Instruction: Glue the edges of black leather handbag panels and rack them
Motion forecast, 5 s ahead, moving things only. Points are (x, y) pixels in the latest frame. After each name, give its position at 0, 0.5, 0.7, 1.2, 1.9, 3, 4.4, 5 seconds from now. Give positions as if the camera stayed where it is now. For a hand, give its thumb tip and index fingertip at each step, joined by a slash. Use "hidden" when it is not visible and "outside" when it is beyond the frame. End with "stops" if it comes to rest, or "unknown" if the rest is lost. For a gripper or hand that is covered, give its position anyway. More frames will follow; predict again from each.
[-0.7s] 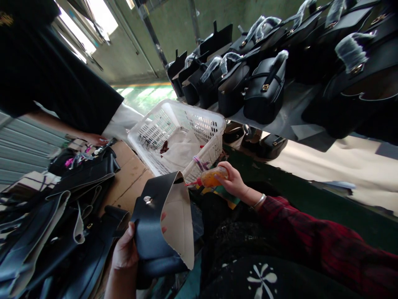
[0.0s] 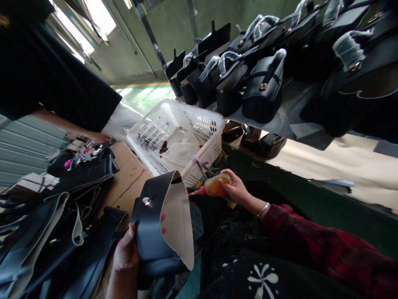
glue squeeze bottle with red nozzle: (216, 186) (217, 194) (217, 201) (215, 190) (220, 208) (222, 215) (226, 226) (225, 221)
left hand: (130, 223)/(150, 209) (131, 223)/(151, 210) (132, 222)/(152, 210) (131, 224)/(150, 210) (135, 224)/(150, 208) (134, 223)/(149, 207) (136, 223)/(149, 207) (138, 223)/(150, 208)
right hand: (218, 180)/(220, 177) (218, 187)/(220, 184) (218, 193)/(220, 190) (216, 184)/(219, 181) (220, 199)/(222, 194) (222, 208)/(224, 202) (225, 217)/(226, 210) (225, 212)/(226, 206)

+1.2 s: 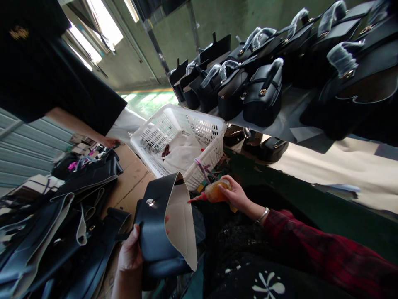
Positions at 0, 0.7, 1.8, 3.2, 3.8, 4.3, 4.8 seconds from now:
black leather handbag panel with metal clasp: (166, 223) (166, 224) (166, 224) (167, 223) (167, 223) (148, 215) (119, 202)
glue squeeze bottle with red nozzle: (217, 192) (222, 210) (225, 218) (228, 228) (228, 224) (232, 218) (236, 212)
right hand: (218, 186)/(221, 183) (223, 201)/(224, 197) (225, 210)/(226, 204) (228, 219)/(228, 212) (227, 214)/(229, 208) unknown

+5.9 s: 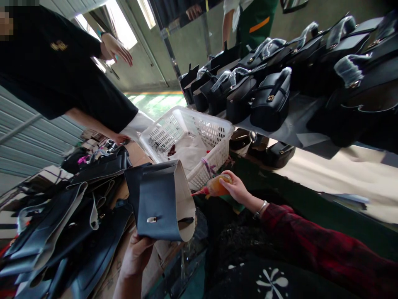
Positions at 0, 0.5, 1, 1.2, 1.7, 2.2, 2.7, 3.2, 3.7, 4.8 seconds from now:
glue squeeze bottle with red nozzle: (219, 186) (220, 196) (218, 190) (221, 194) (226, 196) (224, 200) (223, 202) (225, 210) (227, 203) (225, 204)
left hand: (155, 240)/(152, 230) (157, 238)/(153, 227) (157, 238)/(154, 232) (158, 240)/(155, 235) (160, 241)/(156, 238) stops
right hand: (219, 179)/(222, 177) (220, 187)/(223, 186) (219, 182)/(222, 181) (221, 185)/(223, 185) (225, 187)/(228, 187) (223, 190)/(224, 191) (222, 192)/(223, 193) (225, 200)/(227, 197) (227, 196)/(229, 193) (226, 198)/(228, 193)

